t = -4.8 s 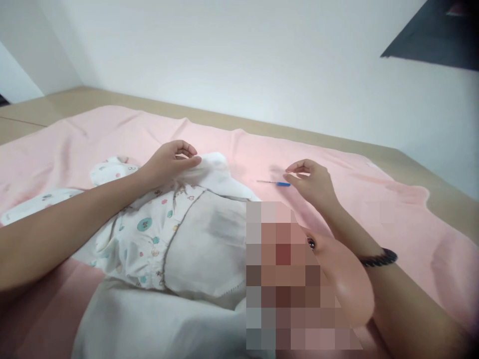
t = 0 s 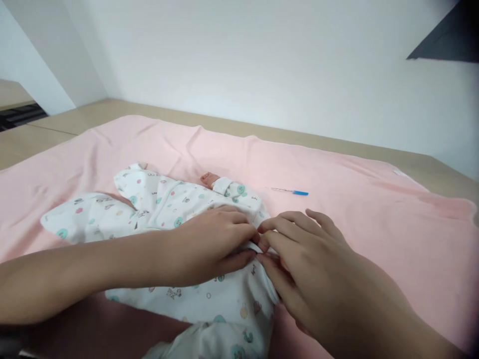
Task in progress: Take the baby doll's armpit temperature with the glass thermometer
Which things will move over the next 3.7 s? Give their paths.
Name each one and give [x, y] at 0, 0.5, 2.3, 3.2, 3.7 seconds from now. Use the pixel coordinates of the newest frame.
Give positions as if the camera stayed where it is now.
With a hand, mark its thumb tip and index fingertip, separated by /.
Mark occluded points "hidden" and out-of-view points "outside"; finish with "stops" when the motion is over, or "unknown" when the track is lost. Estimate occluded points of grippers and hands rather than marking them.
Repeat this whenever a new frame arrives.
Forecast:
white patterned baby shirt: [216, 285] [215, 288] [206, 266] [213, 270] [216, 265]
right hand: [273, 255]/[266, 263] [272, 256]/[260, 259] [256, 263]/[241, 255] [254, 260]/[239, 241] [250, 259]/[239, 242]

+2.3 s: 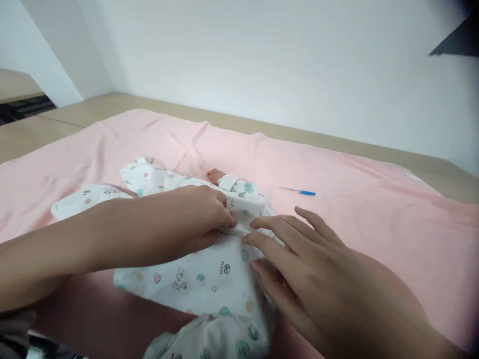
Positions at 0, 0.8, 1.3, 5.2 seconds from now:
right hand: [264, 261]/[248, 253] [263, 258]/[247, 239] [259, 257]/[246, 239] [261, 258]/[265, 265]

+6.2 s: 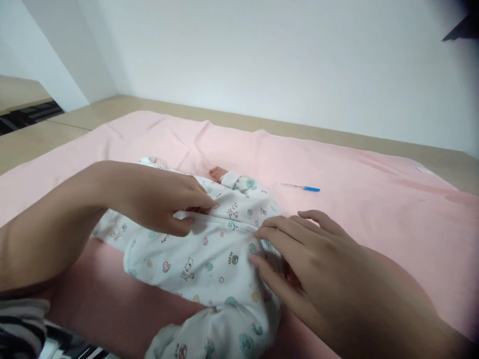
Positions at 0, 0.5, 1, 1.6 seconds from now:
left hand: [182, 219]/[185, 221] [183, 224]/[187, 226] [186, 224]/[185, 230] [169, 216]/[163, 217]

